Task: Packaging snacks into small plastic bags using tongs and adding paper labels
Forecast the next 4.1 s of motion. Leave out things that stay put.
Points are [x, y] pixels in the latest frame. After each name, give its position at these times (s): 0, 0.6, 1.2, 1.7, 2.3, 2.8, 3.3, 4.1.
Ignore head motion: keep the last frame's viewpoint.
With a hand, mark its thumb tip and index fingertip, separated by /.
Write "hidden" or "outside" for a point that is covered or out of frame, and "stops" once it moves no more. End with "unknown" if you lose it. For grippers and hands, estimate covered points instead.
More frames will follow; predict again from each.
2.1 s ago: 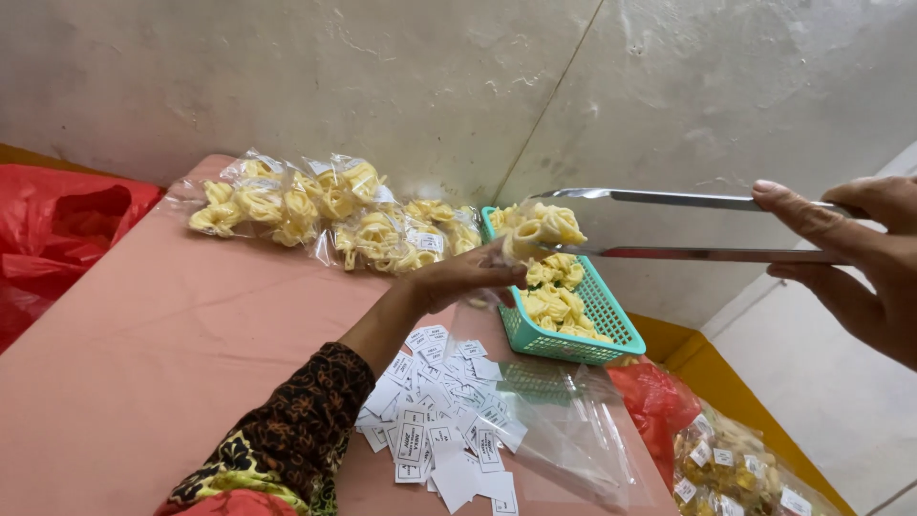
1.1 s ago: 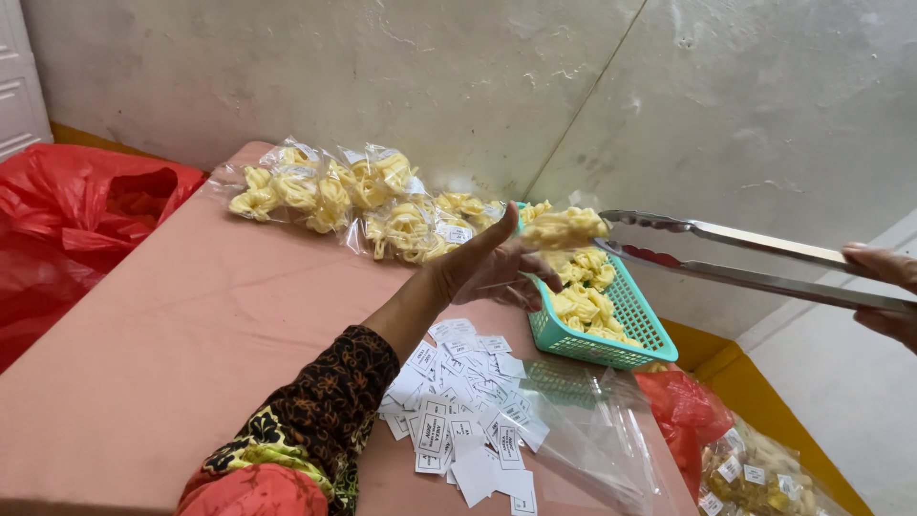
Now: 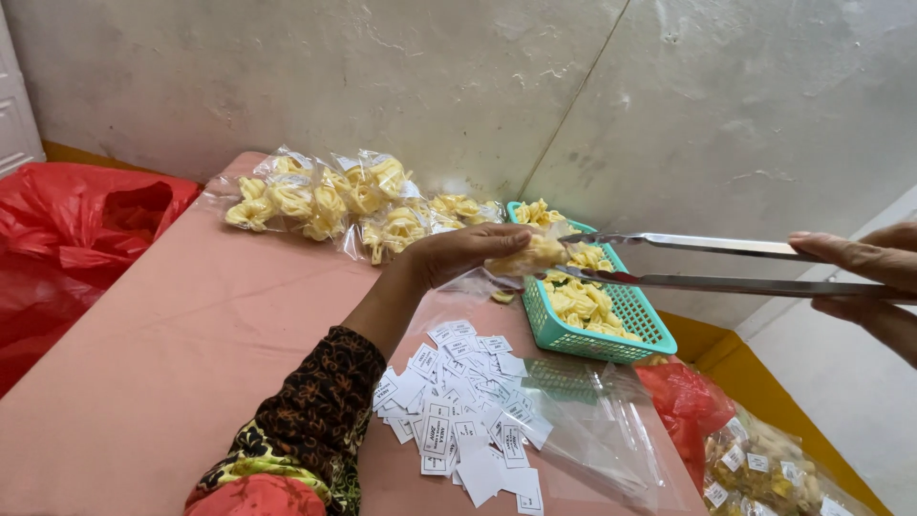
metal tongs: [781, 268] [775, 263] [767, 266] [745, 270] [711, 283] [673, 290] [606, 316] [632, 341]
small clear plastic bag: [487, 275] [473, 275] [479, 271] [483, 274] [490, 288] [490, 293] [427, 309] [394, 240]
yellow curly cracker: [527, 255] [525, 245] [496, 264] [497, 272] [469, 290] [444, 299] [384, 317] [362, 270]
left hand: [528, 239]/[551, 257] [517, 223]/[540, 244] [525, 232]/[551, 247] [528, 236]/[552, 250] [539, 252]/[565, 261] [555, 257]/[583, 269] [459, 309]/[467, 236] [359, 288]/[364, 274]
right hand: [825, 303]/[801, 231] [826, 295]/[809, 230] [817, 303]/[803, 229] [800, 295]/[781, 235] [712, 298]/[689, 254] [656, 311]/[623, 272] [559, 326]/[548, 298] [639, 359]/[635, 320]

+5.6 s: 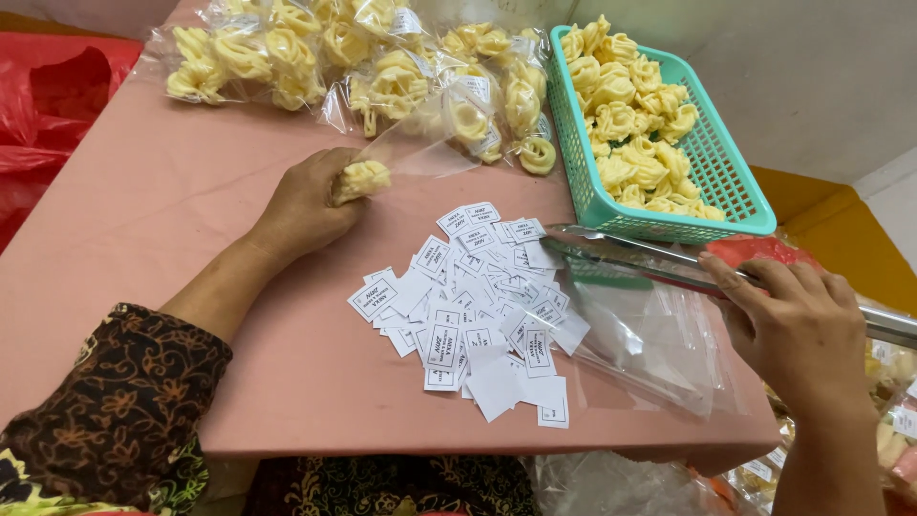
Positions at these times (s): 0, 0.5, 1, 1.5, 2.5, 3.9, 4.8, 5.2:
metal tongs: [738, 281] [740, 285] [740, 287] [751, 274] [761, 261] [632, 253] [697, 111] [549, 75]
small clear plastic bag: [405, 151] [410, 153] [411, 155] [422, 160] [436, 183] [459, 180] [406, 128] [429, 170]
yellow curly cracker: [360, 181] [363, 184] [363, 186] [366, 185] [379, 193] [393, 193] [390, 185] [426, 243]
white paper label: [524, 229] [524, 229] [523, 229] [527, 206] [490, 181] [394, 180] [446, 94] [439, 90]
left hand: [352, 202]/[370, 163] [353, 206]/[371, 167] [356, 208]/[369, 165] [355, 207]/[368, 158] [358, 217]/[383, 164] [384, 211]/[391, 166] [393, 207]/[399, 134] [422, 245]/[433, 219]
right hand: [725, 289]/[708, 259] [737, 297]/[715, 264] [718, 297]/[703, 263] [740, 285]/[735, 260] [791, 266]/[773, 244] [600, 250]/[592, 219] [696, 218]/[732, 137] [470, 199]/[476, 188]

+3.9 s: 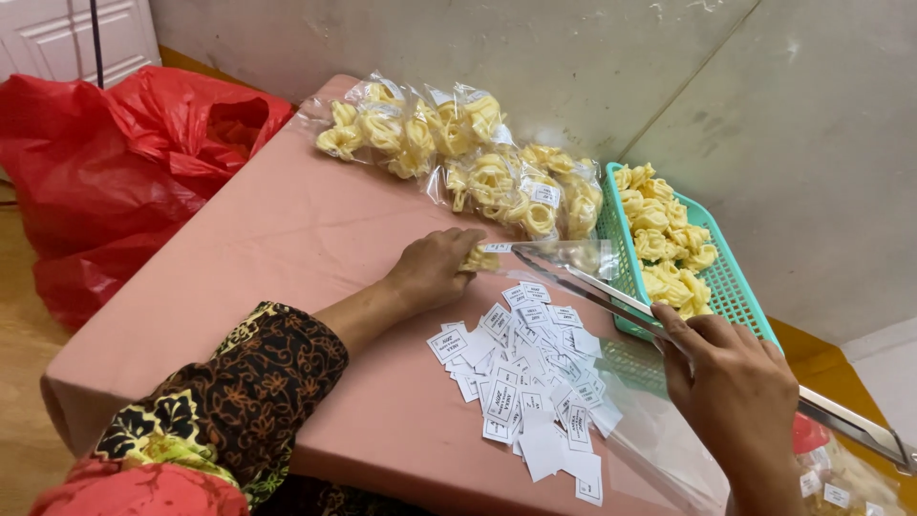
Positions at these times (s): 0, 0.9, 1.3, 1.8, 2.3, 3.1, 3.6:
metal tongs: [688, 344] [753, 249] [645, 201] [673, 218] [679, 248] [674, 221] [715, 228]
small clear plastic bag: [537, 259] [520, 212] [540, 247] [549, 254] [540, 299] [561, 279] [545, 233]
yellow curly cracker: [480, 258] [495, 251] [524, 301] [535, 310] [535, 300] [555, 287] [538, 242]
white paper label: [497, 248] [542, 194] [548, 191] [547, 187] hidden hidden hidden
left hand: [469, 271]/[483, 237] [500, 268]/[506, 215] [530, 301]/[536, 283] [517, 262]/[533, 240] [501, 269]/[515, 279] [569, 373]/[582, 302] [528, 270]/[530, 232]
right hand: [660, 337]/[657, 311] [751, 323]/[773, 272] [564, 275]/[567, 268] [574, 273]/[579, 258] [582, 290]/[586, 289] [596, 285]/[592, 277] [639, 267]/[644, 237]

